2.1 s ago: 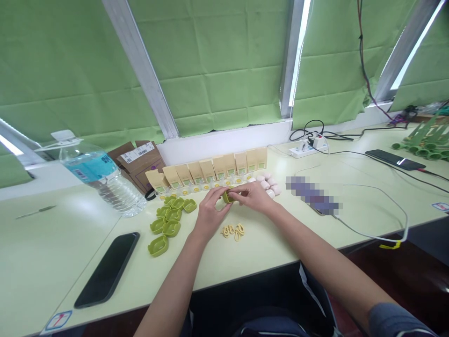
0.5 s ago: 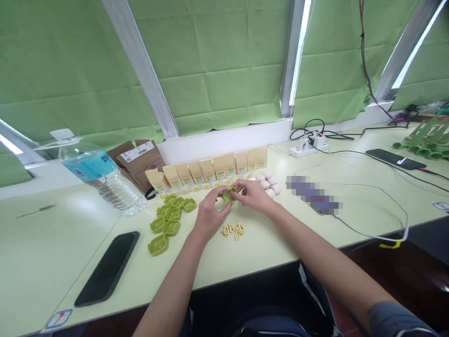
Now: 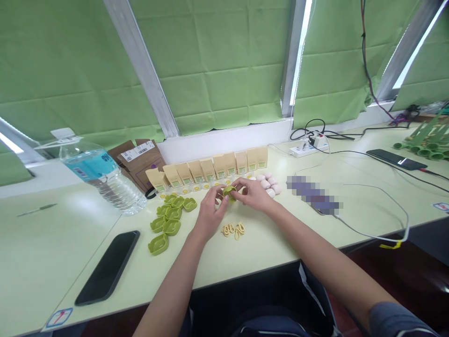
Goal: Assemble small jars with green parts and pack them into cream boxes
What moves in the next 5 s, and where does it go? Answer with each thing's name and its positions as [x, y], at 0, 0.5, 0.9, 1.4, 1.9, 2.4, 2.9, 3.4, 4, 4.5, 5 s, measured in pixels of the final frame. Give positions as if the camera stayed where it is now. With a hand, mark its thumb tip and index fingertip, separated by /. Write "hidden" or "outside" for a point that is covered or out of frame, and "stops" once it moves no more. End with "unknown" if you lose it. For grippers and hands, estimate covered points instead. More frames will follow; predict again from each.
left hand: [228, 198]/[228, 188] [227, 198]/[226, 194] [228, 200]/[226, 196] [228, 202]/[226, 198] [231, 202]/[226, 198] [230, 200]/[226, 198] [229, 202]/[225, 197] [234, 203]/[228, 186] stops
right hand: [231, 193]/[231, 190] [231, 199]/[227, 195] [230, 200]/[227, 197] [231, 201]/[228, 199] [231, 200]/[228, 198] [230, 199]/[227, 198] [231, 201]/[227, 197] [234, 193]/[229, 184] [243, 180]/[240, 181] [248, 189]/[248, 186] [241, 185]/[242, 180]

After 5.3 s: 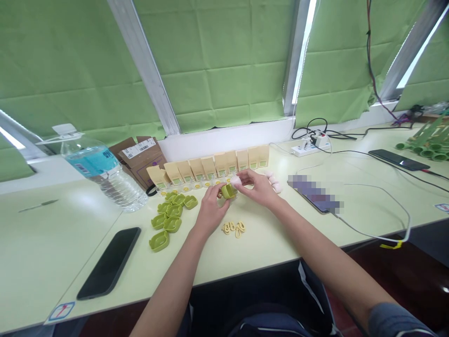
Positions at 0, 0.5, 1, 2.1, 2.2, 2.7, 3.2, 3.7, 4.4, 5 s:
pinkish-white rounded insert: [236, 182] [232, 186] [231, 188] [230, 195] [231, 195] [230, 194] [230, 196] [229, 197] [228, 194] [228, 190]
left hand: [229, 199]/[228, 185] [227, 198]/[225, 185] [226, 198]/[225, 185] [226, 192]/[228, 190] [227, 193]/[228, 190] [226, 193]/[228, 190] stops
right hand: [236, 186]/[237, 176] [233, 190]/[234, 183] [232, 192]/[232, 186] [230, 200]/[228, 193] [230, 199]/[228, 194] [228, 199]/[226, 194] [229, 199]/[230, 197] [227, 200]/[228, 199] [227, 198]/[225, 194] [228, 194]/[224, 189]

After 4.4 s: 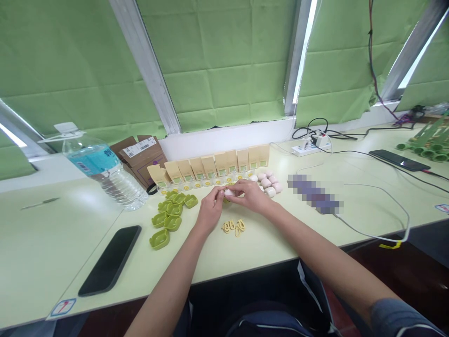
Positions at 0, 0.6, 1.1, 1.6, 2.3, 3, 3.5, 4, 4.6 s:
green plastic jar base: [227, 198] [225, 196] [224, 194] [225, 192] [225, 192] stops
clear jar cover with yellow label: hidden hidden hidden hidden hidden hidden hidden [160, 188] [211, 168]
left hand: [224, 192]/[228, 190] [224, 190]/[228, 185] [232, 197]/[229, 185] [231, 197]/[228, 184] [229, 197]/[226, 183] [201, 185]/[204, 179] [164, 191]/[168, 185] [159, 187]/[160, 184] [210, 171]/[208, 170]
right hand: [227, 197]/[225, 193] [228, 193]/[224, 188] [230, 190]/[225, 183] [235, 187]/[230, 181] [239, 184]/[236, 183] [229, 192]/[229, 181] [228, 196]/[227, 183] [228, 195]/[227, 182] [229, 197]/[227, 178]

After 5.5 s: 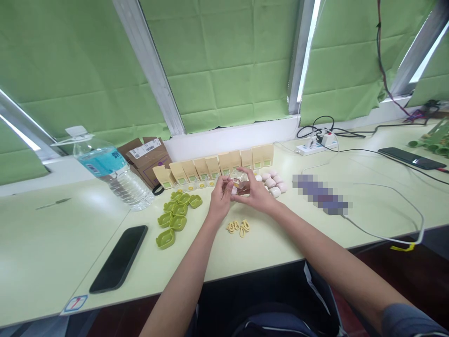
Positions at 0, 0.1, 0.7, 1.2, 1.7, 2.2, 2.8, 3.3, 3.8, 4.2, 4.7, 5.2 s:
green plastic jar base: hidden hidden [234, 196] [230, 195] [228, 196] [228, 197] [229, 203] [228, 202] [233, 189] [234, 189] [229, 185] [230, 186]
clear jar cover with yellow label: [236, 179] [236, 179] [236, 178] [237, 181] [233, 187] [232, 191] [234, 198] [234, 200] [239, 189] [239, 190] [234, 187] [234, 188]
left hand: [234, 183]/[233, 182] [233, 182]/[232, 182] [234, 183]/[232, 185] [227, 180]/[228, 182] [236, 191]/[222, 179] [235, 193]/[224, 182] [230, 189]/[228, 188] [221, 183]/[228, 189] [230, 187]/[230, 186] [231, 187]/[230, 184] [226, 183]/[228, 180] [227, 184]/[229, 182]
right hand: [231, 199]/[235, 171] [231, 199]/[235, 171] [235, 187]/[236, 170] [240, 181]/[237, 173] [236, 188]/[231, 183] [233, 192]/[227, 189] [230, 213]/[228, 195] [229, 214]/[226, 195] [232, 198]/[234, 183] [230, 198]/[232, 183] [233, 196]/[230, 176] [232, 197]/[228, 181]

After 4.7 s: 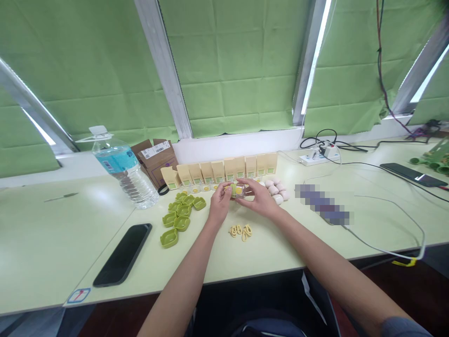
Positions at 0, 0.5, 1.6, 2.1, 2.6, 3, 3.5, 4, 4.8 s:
left hand: [232, 186]/[234, 184] [233, 188]/[235, 186] [233, 190]/[232, 193] [237, 191]/[234, 191] [234, 190]/[235, 187] [224, 189]/[228, 185] [227, 198]/[235, 193] [230, 197]/[233, 186] [184, 172]/[181, 157]
right hand: [238, 200]/[236, 180] [237, 201]/[234, 185] [238, 201]/[235, 182] [237, 200]/[237, 184] [241, 195]/[236, 184] [243, 195]/[239, 186] [246, 197]/[238, 187] [247, 196]/[240, 187] [246, 190]/[240, 186]

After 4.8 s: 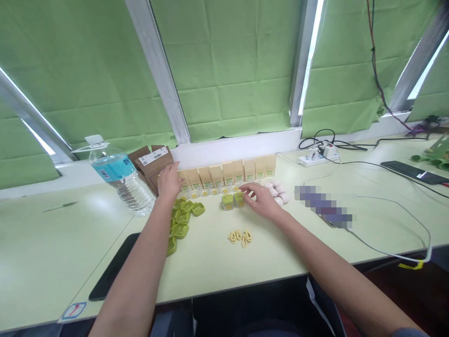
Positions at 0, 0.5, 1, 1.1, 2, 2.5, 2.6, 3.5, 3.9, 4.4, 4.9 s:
cream box with green label: [171, 185] [173, 185] [173, 185] [172, 185] [192, 188] [216, 190] [226, 204] [238, 192] [240, 192] [237, 193] [239, 190]
right hand: [245, 195]/[239, 190] [245, 194]/[239, 191] [244, 194]/[239, 191] [244, 194]/[239, 192] [244, 194]/[239, 192] [243, 192]/[236, 183] [242, 194]/[234, 184] [244, 192]/[241, 181] [244, 192]/[238, 183] [240, 197]/[244, 181] [238, 203]/[241, 191]

